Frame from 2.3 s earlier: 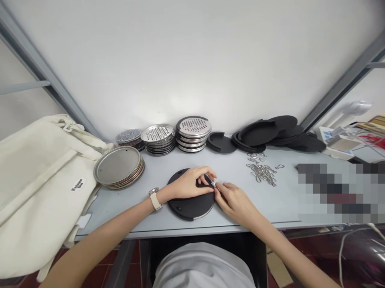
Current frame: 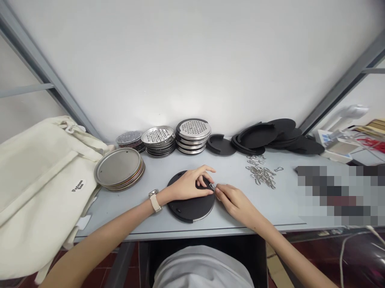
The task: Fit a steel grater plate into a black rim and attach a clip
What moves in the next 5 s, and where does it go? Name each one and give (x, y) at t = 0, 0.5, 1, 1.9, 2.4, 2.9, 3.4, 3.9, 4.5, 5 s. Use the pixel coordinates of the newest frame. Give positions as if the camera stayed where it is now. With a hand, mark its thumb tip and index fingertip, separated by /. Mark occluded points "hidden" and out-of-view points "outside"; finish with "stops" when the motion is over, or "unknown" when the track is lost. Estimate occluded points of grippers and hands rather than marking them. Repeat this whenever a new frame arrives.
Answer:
left hand: (212, 194)/(217, 173) (213, 194)/(217, 173) (213, 194)/(216, 175) (212, 194)/(217, 177) (212, 194)/(216, 178) (213, 194)/(215, 178) (211, 193)/(216, 179) (212, 193)/(215, 184) stops
right hand: (216, 189)/(222, 201) (216, 190)/(222, 201) (217, 189)/(223, 200) (216, 189)/(220, 200) (216, 190)/(221, 202) (216, 190)/(223, 201) (217, 190)/(214, 197) (217, 190)/(213, 196) (217, 191)/(218, 200) (217, 191)/(219, 200)

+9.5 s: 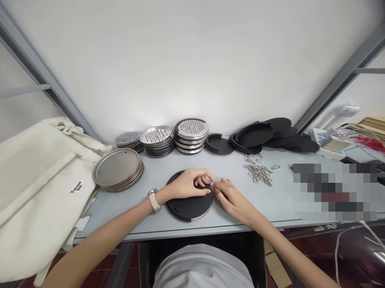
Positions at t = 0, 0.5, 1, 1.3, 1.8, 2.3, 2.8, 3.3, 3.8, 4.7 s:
left hand: (209, 192)/(213, 183) (209, 191)/(214, 184) (209, 191)/(213, 186) (211, 185)/(210, 186) (209, 181)/(209, 182) (213, 195)/(208, 185) (212, 194)/(209, 186) (213, 194)/(211, 186) (214, 193)/(210, 186) (208, 182)/(209, 184)

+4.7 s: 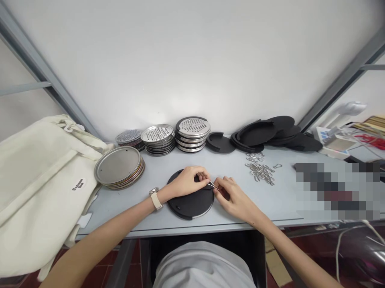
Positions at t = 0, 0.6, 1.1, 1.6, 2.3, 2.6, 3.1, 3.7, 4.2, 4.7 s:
left hand: (210, 181)/(211, 182) (214, 189)/(211, 184) stops

